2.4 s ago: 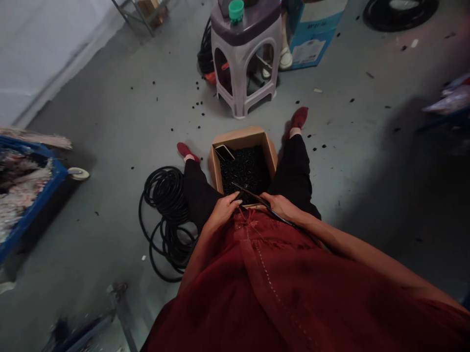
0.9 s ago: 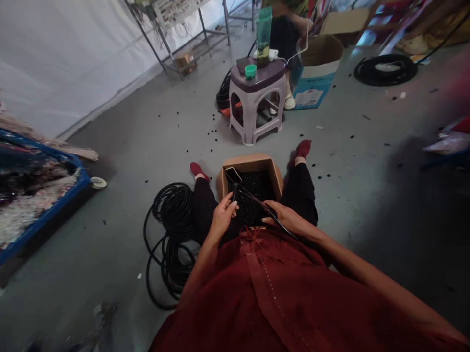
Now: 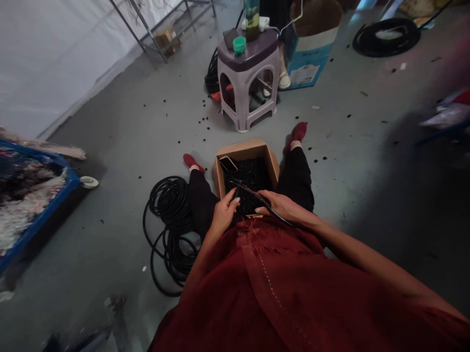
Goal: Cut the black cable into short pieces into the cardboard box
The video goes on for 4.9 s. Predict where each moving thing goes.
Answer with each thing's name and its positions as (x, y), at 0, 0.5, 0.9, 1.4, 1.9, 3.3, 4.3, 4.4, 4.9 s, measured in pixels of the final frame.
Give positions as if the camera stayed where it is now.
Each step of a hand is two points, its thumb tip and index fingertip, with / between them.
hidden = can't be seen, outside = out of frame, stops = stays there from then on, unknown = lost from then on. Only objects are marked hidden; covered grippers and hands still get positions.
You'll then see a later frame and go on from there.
large black-handled scissors: (259, 198) (259, 198) (259, 199) (260, 200) (260, 204) (258, 196) (261, 165) (267, 160) (273, 173)
coiled black cable: (236, 194) (237, 195) (237, 197) (237, 198) (239, 200) (231, 200) (241, 204) (241, 203) (243, 198)
left hand: (238, 199)/(237, 188) (239, 200)/(240, 190) (238, 202)/(240, 191) (238, 203)/(240, 193) (240, 205)/(242, 197) (235, 203)/(236, 196) (243, 213)/(243, 205) (241, 213)/(242, 205) (239, 207)/(240, 196)
right hand: (257, 210)/(255, 199) (257, 210)/(255, 199) (258, 211)/(257, 200) (257, 210)/(256, 201) (259, 211)/(261, 210) (257, 207)/(259, 206) (252, 176)/(258, 169) (254, 175)/(260, 167) (260, 181)/(267, 175)

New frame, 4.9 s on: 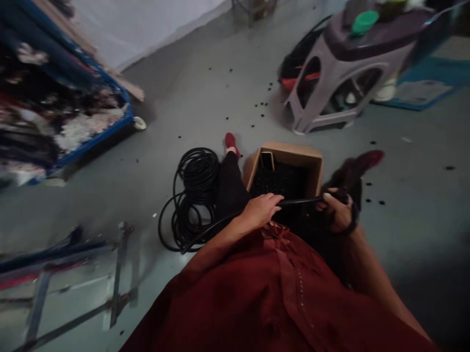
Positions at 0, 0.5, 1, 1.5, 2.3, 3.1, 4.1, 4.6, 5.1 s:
large black-handled scissors: (344, 194) (337, 197) (322, 211) (304, 214) (305, 211) (305, 210) (304, 213) (303, 216) (303, 218)
coiled black cable: (288, 202) (303, 206) (273, 181) (279, 181) (285, 190) (289, 191) (289, 197) (285, 203) (283, 205)
left hand: (281, 209)/(285, 199) (298, 212)/(300, 206) (271, 185)/(273, 182) (277, 187)/(276, 182) (289, 194)/(287, 189) (290, 196)/(291, 190) (291, 201)/(291, 196) (287, 205)/(288, 200) (284, 208)/(285, 204)
right hand: (322, 195)/(331, 192) (317, 199)/(320, 195) (313, 214)/(311, 206) (299, 223)/(299, 211) (296, 218)/(297, 208) (297, 216)/(298, 207) (298, 217)/(299, 219) (298, 222)/(299, 225) (297, 221)/(300, 225)

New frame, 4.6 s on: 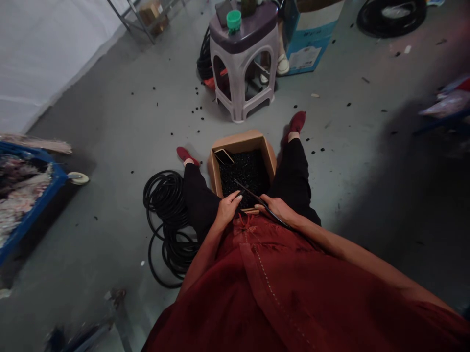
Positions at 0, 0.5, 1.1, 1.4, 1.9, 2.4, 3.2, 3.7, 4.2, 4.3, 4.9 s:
large black-handled scissors: (258, 198) (261, 199) (271, 192) (278, 188) (277, 165) (272, 115) (261, 119) (249, 125) (244, 132) stops
coiled black cable: (240, 195) (242, 196) (227, 190) (193, 179) (168, 149) (216, 99) (222, 116) (226, 125) (229, 126) stops
left hand: (242, 197)/(242, 191) (242, 199)/(243, 195) (227, 195)/(227, 187) (192, 185)/(193, 176) (178, 149)/(172, 144) (217, 106)/(216, 99) (223, 113)/(227, 111) (226, 126)/(229, 126) (229, 128)/(232, 127) (229, 128)/(233, 128) (232, 129)/(234, 135)
right hand: (256, 206)/(260, 207) (258, 205)/(262, 206) (266, 199)/(268, 200) (271, 194)/(274, 198) (270, 172)/(275, 176) (265, 121)/(269, 126) (254, 123)/(257, 123) (243, 131)/(245, 130) (240, 137)/(242, 136) stops

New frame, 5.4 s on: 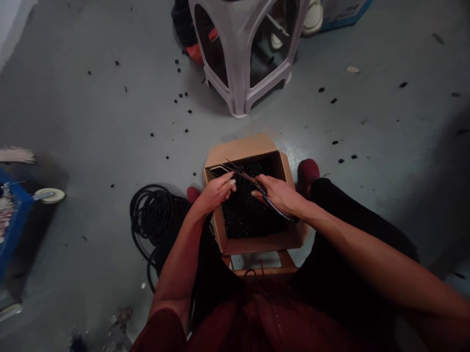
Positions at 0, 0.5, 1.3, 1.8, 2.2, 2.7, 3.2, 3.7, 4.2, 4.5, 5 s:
large black-handled scissors: (257, 184) (259, 195) (266, 211) (266, 178) (276, 162) (279, 159) (278, 166) (281, 158) (277, 151) (262, 169) (252, 165)
coiled black cable: (234, 176) (241, 190) (242, 218) (252, 219) (221, 191) (226, 177) (230, 167) (216, 158) (237, 150) (241, 173) (240, 177)
open brown cardboard box: (253, 198) (253, 198) (253, 198) (253, 198) (253, 198) (248, 188) (244, 180) (238, 164) (239, 168) stops
left hand: (235, 181)/(237, 188) (243, 194)/(243, 203) (251, 209)/(253, 213) (267, 216)/(262, 213) (232, 174)/(226, 177) unknown
right hand: (254, 192)/(257, 190) (261, 204)/(263, 202) (268, 216)/(270, 213) (264, 184)/(268, 179) (273, 170)/(277, 165) (275, 166)/(280, 163) (275, 173)/(280, 170) (277, 166)/(282, 163) (263, 162)/(265, 157) (251, 183)/(251, 173) (241, 180)/(244, 169)

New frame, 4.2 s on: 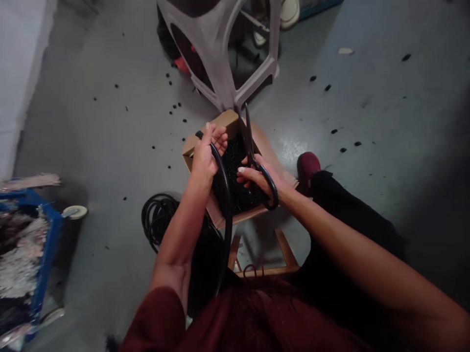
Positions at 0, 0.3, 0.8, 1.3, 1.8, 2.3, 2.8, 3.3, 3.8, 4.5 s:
large black-handled scissors: (251, 156) (241, 174) (233, 172) (243, 155) (249, 145) (251, 149) (232, 175) stops
coiled black cable: (218, 158) (224, 181) (224, 183) (221, 174) (231, 173) (229, 173) (186, 155) (202, 159) (208, 161) (210, 162)
left hand: (208, 122)/(216, 122) (220, 151)/(227, 155) (228, 171)/(226, 171) (224, 180)/(230, 172) (235, 179)/(239, 174) (231, 181)/(232, 176) (184, 162)/(188, 157) (201, 163)/(205, 156) (207, 164)/(212, 157) (209, 166)/(212, 159)
right hand: (237, 170)/(243, 163) (231, 190)/(232, 179) (224, 187)/(227, 176) (231, 170)/(236, 158) (236, 165)/(241, 149) (238, 165)/(244, 154) (223, 185)/(226, 172) (221, 185)/(225, 170) (220, 185)/(225, 169) (225, 179)/(229, 178)

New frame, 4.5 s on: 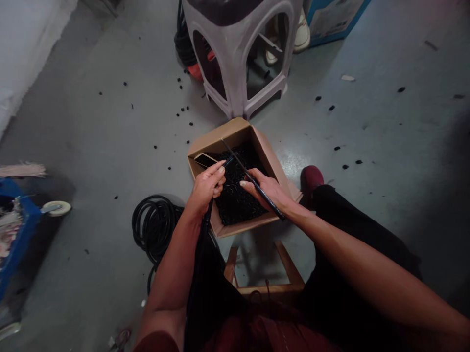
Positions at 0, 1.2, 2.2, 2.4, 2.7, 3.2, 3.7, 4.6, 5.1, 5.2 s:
large black-handled scissors: (250, 177) (253, 179) (247, 185) (247, 183) (248, 184) (250, 184) (249, 183) (250, 186) (260, 175) (263, 171)
coiled black cable: (226, 163) (224, 164) (222, 164) (225, 166) (228, 167) (230, 168) (231, 170) (229, 175) (224, 177) (227, 174)
right hand: (241, 183)/(244, 182) (244, 183)/(247, 185) (239, 193)/(240, 188) (240, 193)/(240, 187) (240, 194)/(242, 186) (241, 192)/(244, 187) (243, 190)/(249, 190) (245, 192)/(250, 193) (249, 177)/(254, 184) (251, 174)/(256, 181)

